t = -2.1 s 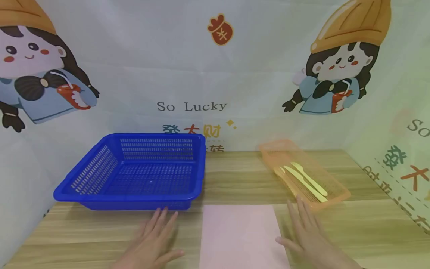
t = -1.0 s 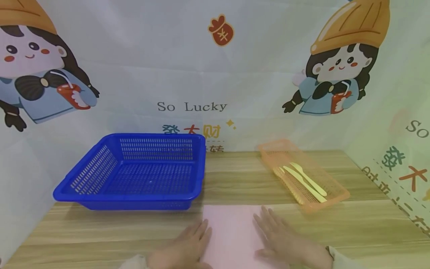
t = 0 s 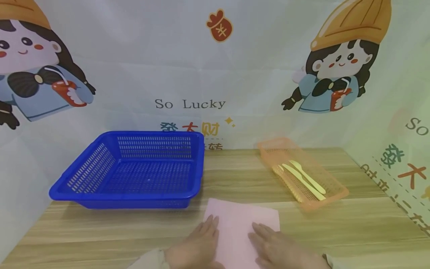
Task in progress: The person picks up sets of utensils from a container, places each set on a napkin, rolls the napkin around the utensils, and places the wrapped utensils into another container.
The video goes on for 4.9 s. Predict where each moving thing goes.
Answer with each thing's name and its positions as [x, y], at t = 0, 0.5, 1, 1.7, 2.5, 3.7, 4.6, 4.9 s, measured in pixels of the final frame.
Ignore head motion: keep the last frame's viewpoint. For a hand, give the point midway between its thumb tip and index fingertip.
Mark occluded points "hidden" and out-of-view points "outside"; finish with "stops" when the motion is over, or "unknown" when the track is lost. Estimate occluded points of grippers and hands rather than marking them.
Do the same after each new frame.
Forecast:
left hand: [216, 240] [221, 243] [217, 238] [215, 241] [216, 237] [260, 181] [280, 167] [281, 171]
right hand: [244, 239] [247, 243] [248, 243] [248, 238] [252, 235] [271, 177] unknown

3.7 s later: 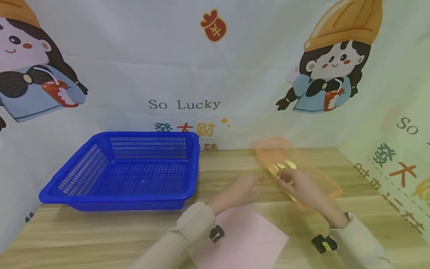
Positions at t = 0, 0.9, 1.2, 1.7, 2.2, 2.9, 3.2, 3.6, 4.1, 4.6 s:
yellow plastic spoon: [282, 181] hidden hidden [291, 179] [292, 173] [270, 160] [256, 173] [246, 188] [235, 194] [225, 201]
left hand: [256, 181] [275, 167] [276, 171] [274, 170] [269, 165] [262, 157] [250, 169] [239, 181] [228, 186] [218, 193]

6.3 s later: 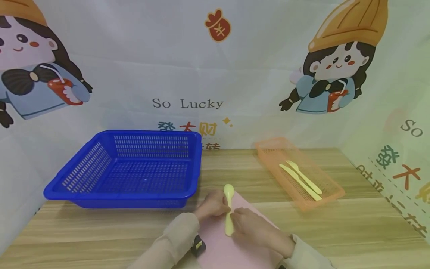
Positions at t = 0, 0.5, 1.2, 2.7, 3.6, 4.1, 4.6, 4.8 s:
yellow plastic spoon: [229, 209] [234, 209] [230, 209] [231, 209] [232, 195] stops
yellow plastic knife: [300, 182] [300, 182] [300, 182] [300, 182] [300, 182] [300, 182] [295, 172] [293, 172]
left hand: [222, 205] [226, 203] [222, 204] [227, 197] [269, 166] [278, 166] [279, 174] [279, 175]
right hand: [227, 222] [230, 218] [229, 220] [233, 210] [278, 166] [282, 172] [284, 179] [284, 179]

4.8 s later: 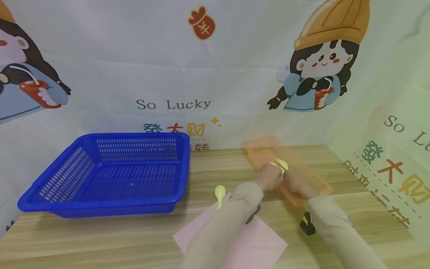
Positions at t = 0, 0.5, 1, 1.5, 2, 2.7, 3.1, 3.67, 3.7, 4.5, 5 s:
yellow plastic spoon: [220, 203] [220, 203] [220, 203] [220, 203] [220, 203] [220, 203] [220, 203] [220, 203] [220, 203] [216, 213] [218, 212]
yellow plastic knife: [282, 171] [282, 174] [284, 170] [287, 163] [264, 162] [242, 176] [235, 180] [228, 196] [228, 196] [229, 210] [226, 209]
left hand: [269, 174] [270, 177] [271, 173] [263, 163] [257, 160] [237, 175] [230, 179] [222, 192] [222, 192] [212, 210] [213, 210]

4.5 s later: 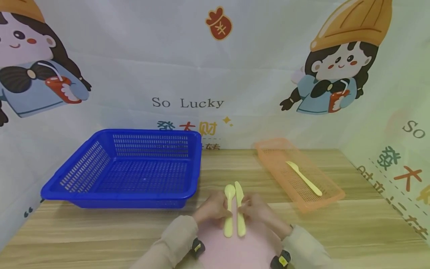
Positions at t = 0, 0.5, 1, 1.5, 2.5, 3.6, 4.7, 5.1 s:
yellow plastic spoon: [229, 210] [230, 209] [229, 209] [229, 209] [230, 210] [234, 200] stops
yellow plastic knife: [240, 209] [237, 208] [237, 208] [237, 209] [237, 209] [237, 188] stops
left hand: [222, 208] [223, 208] [224, 208] [226, 209] [228, 208] [250, 184] [278, 172] [278, 177]
right hand: [234, 201] [231, 201] [230, 204] [231, 207] [229, 207] [251, 185] [287, 173] [289, 177]

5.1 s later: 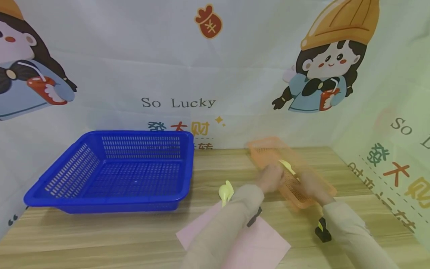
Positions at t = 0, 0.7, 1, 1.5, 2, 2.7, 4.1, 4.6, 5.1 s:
yellow plastic fork: [296, 176] [294, 182] [292, 184] [291, 174] [276, 167] [254, 180] [234, 202] [235, 208] [239, 210]
left hand: [271, 176] [273, 177] [274, 173] [268, 166] [266, 164] [247, 173] [226, 195] [218, 206] [218, 214]
right hand: [282, 176] [283, 184] [279, 182] [275, 172] [264, 169] [245, 175] [227, 195] [229, 199] [232, 202]

